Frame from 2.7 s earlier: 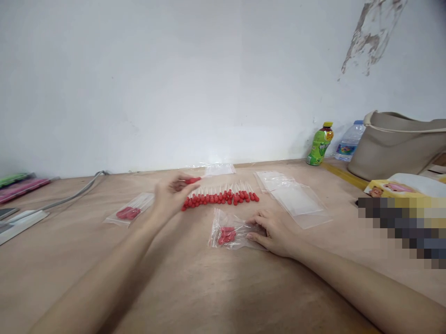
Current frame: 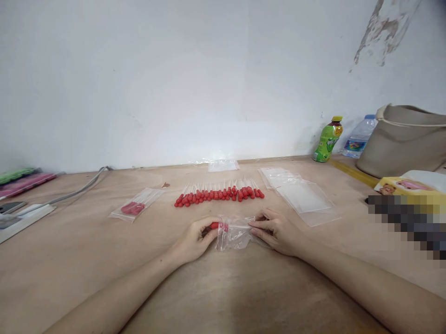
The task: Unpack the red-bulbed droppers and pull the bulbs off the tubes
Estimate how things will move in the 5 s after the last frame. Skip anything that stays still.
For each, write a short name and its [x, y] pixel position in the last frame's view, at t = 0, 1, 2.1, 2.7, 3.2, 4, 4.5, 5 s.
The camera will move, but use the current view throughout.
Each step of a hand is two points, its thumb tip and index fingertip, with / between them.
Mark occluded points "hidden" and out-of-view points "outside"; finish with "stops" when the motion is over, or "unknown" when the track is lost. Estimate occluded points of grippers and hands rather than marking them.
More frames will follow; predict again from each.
clear zip bag: [236, 235] [235, 232] [240, 238] [292, 190] stops
clear zip bag: [137, 205] [137, 205] [137, 205] [137, 205] [144, 197] [196, 281] [237, 240] [236, 236]
bunch of red-bulbed droppers: [223, 226] [224, 189] hidden hidden hidden hidden hidden hidden
left hand: [222, 229]/[228, 225] [220, 188]/[223, 190] [219, 254]/[231, 229] [213, 240]/[221, 216] [155, 203]/[146, 196] [188, 255]/[200, 237] [247, 245]/[252, 219] [244, 246]/[249, 221]
right hand: [254, 231]/[248, 229] [255, 231]/[248, 228] [260, 234]/[253, 214] [304, 186]/[310, 186] [269, 216]/[264, 208] [270, 215]/[266, 213] [262, 231]/[257, 231] [257, 229]/[250, 229]

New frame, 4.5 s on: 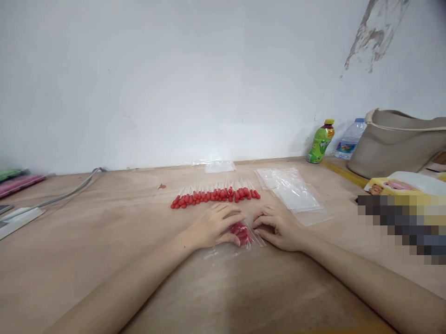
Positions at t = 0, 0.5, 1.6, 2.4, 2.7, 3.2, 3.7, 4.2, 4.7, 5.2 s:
clear zip bag: [233, 241] [233, 237] [226, 235] [227, 240] [227, 241] [227, 241] [228, 238] [230, 234] [223, 227] [226, 223]
left hand: [243, 246]/[249, 220] [241, 247]/[245, 222] [236, 231]/[240, 213] [238, 220]/[245, 221] [237, 220]/[244, 221] [236, 221]/[247, 223] [240, 223]/[245, 223] [239, 220]/[238, 225] [228, 211]/[235, 210] [220, 233]/[221, 212]
right hand: [258, 232]/[253, 232] [254, 230]/[246, 231] [249, 217]/[243, 220] [249, 226]/[247, 230] [247, 231]/[246, 234] [247, 234]/[248, 237] [248, 224]/[248, 226] [246, 222]/[248, 229] [245, 215]/[239, 217] [239, 220]/[235, 217]

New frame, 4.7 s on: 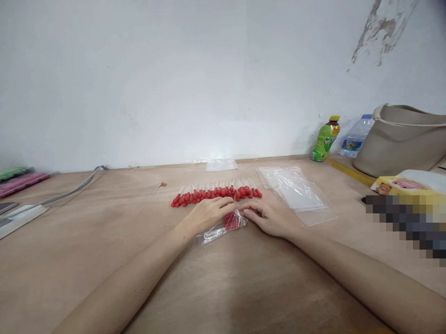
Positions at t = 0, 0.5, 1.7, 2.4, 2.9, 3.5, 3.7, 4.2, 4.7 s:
bunch of red-bulbed droppers: hidden [231, 217] [241, 215] [264, 177] [255, 189] stops
left hand: [228, 210]/[236, 208] [220, 232]/[222, 211] stops
right hand: [246, 214]/[240, 216] [240, 219]/[235, 216] [244, 220]/[244, 214] [263, 179]/[262, 176] [253, 191]/[250, 186] [257, 190]/[259, 190] [262, 186]/[262, 193] [247, 207]/[249, 210] [234, 232]/[236, 222]

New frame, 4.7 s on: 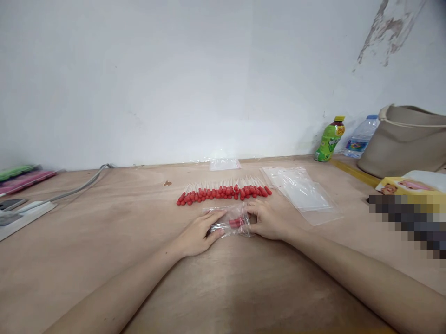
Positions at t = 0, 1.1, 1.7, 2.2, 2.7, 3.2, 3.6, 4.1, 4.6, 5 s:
clear zip bag: [231, 222] [233, 221] [233, 222] [230, 224] [241, 231] [298, 189] [302, 194] stops
bunch of red-bulbed droppers: [233, 224] [271, 173] [268, 188] hidden hidden hidden hidden hidden hidden hidden
left hand: [223, 230]/[228, 211] [223, 231]/[228, 212] [224, 232]/[229, 215] [223, 235]/[230, 217] [222, 236]/[231, 220] [219, 232]/[225, 216] [220, 232]/[227, 218] [215, 201]/[214, 198] [215, 187]/[215, 189] [205, 218]/[212, 216]
right hand: [240, 230]/[241, 220] [274, 177]/[269, 174] [265, 189]/[263, 183] [241, 231]/[233, 233] [249, 220]/[255, 219] [311, 183]/[319, 184] [252, 220]/[245, 211] [238, 229]/[228, 216] [238, 228]/[231, 217] [236, 223]/[229, 204]

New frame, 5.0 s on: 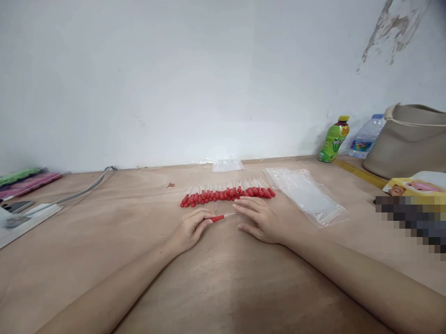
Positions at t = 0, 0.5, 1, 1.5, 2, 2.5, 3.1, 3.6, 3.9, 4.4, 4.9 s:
red dropper bulb: [217, 218] [221, 218] [223, 219] [223, 223] [221, 225] [208, 220] [169, 202] [172, 208] stops
clear dropper tube: [231, 214] [233, 218] [229, 221] [229, 224] [229, 225] [238, 218] [227, 207] [223, 215] stops
left hand: [209, 221]/[216, 218] [219, 224]/[225, 208] [225, 223]/[229, 217] [225, 224]/[230, 223] [222, 226]/[227, 227] [209, 224]/[214, 224] [172, 205]/[169, 198] [180, 209]/[173, 204] [185, 204]/[181, 199] [209, 192]/[203, 195] [201, 211]/[200, 212]
right hand: [240, 226]/[233, 207] [235, 219]/[231, 219] [231, 222]/[226, 222] [233, 224]/[229, 227] [236, 226]/[232, 231] [246, 222]/[239, 221] [231, 211]/[228, 213] [214, 228]/[218, 219] [218, 229]/[217, 216] [230, 232]/[229, 221] [237, 221]/[237, 196]

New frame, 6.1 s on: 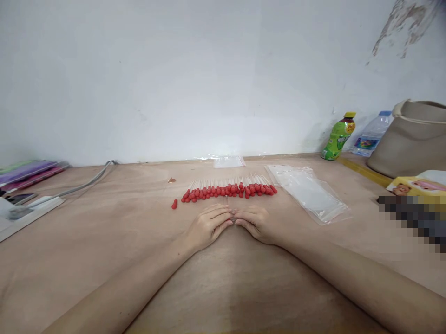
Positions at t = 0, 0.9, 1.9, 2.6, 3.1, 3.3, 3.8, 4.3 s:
red dropper bulb: [231, 218] [218, 219] [178, 206] [180, 207] stops
clear dropper tube: [236, 218] [241, 219] [231, 208] [236, 211] [236, 211] [236, 211] hidden hidden
red-bulbed dropper: hidden hidden hidden [189, 192] [213, 199] [228, 216] [233, 221] [233, 223]
left hand: [229, 223]/[236, 216] [217, 223]/[223, 222] [185, 204]/[187, 198] [200, 191]/[194, 193] [204, 205]/[203, 205] [216, 221]/[216, 223] [231, 224]/[236, 215] [228, 227]/[234, 225]
right hand: [237, 222]/[230, 221] [252, 220]/[245, 220] [230, 214]/[231, 210] [238, 227]/[237, 215] [243, 219]/[240, 196] [240, 226]/[233, 204] [238, 223]/[229, 219] [240, 226]/[232, 226]

